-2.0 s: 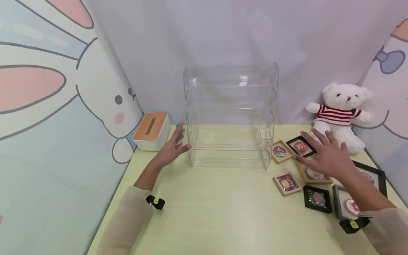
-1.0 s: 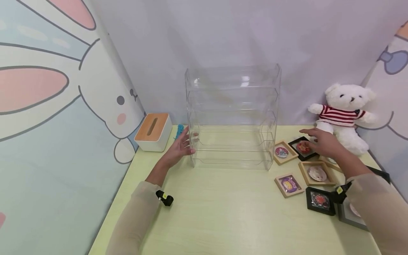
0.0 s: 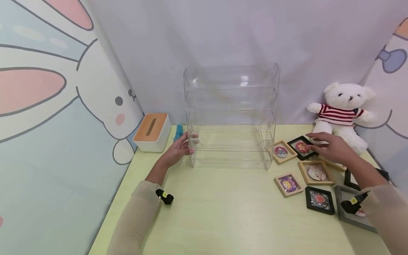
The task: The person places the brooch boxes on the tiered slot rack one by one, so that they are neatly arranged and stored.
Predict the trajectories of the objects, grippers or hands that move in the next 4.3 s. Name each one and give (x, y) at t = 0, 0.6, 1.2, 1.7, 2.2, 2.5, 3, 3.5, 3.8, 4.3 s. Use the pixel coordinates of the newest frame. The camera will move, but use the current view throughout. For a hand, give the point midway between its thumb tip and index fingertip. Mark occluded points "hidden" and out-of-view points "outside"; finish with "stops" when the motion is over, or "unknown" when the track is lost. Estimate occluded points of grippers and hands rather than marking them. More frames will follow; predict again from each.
large black brooch box with purple badge: (368, 181) (368, 181) (368, 181) (368, 181) (368, 180) (367, 179) (370, 179) (372, 175) (372, 166) (356, 142)
right hand: (313, 142) (336, 150) (374, 161) (381, 168) (384, 169) (386, 169) (385, 164) (387, 158) (391, 148) (378, 130)

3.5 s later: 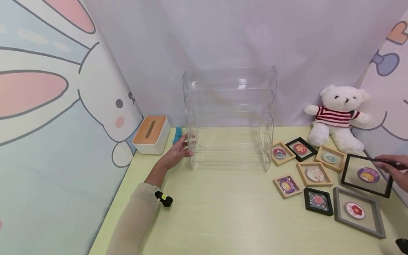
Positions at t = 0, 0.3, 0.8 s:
large black brooch box with purple badge: (368, 175) (367, 165) (351, 142)
right hand: (383, 158) (386, 148) (373, 131)

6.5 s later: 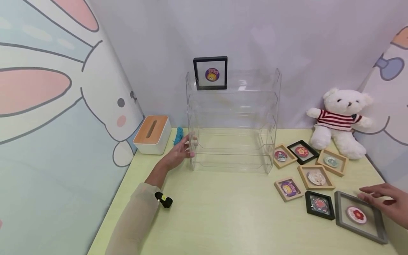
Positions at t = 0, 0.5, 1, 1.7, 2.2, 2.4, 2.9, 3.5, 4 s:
large gray brooch box with red flower badge: (358, 215) (358, 215) (358, 213) (358, 210) (359, 203) (360, 194) (350, 166) (321, 130) hidden
right hand: (366, 196) (367, 203) (369, 202) (371, 199) (376, 193) (380, 183) (372, 155) (347, 120) unknown

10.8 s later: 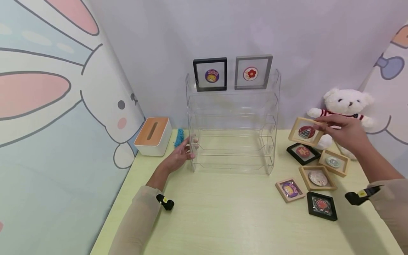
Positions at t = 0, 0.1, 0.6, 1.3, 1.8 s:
small wooden brooch box with Christmas tree badge: (307, 132) (308, 130) (301, 115) (252, 101) hidden
right hand: (322, 124) (325, 121) (318, 106) (263, 90) unknown

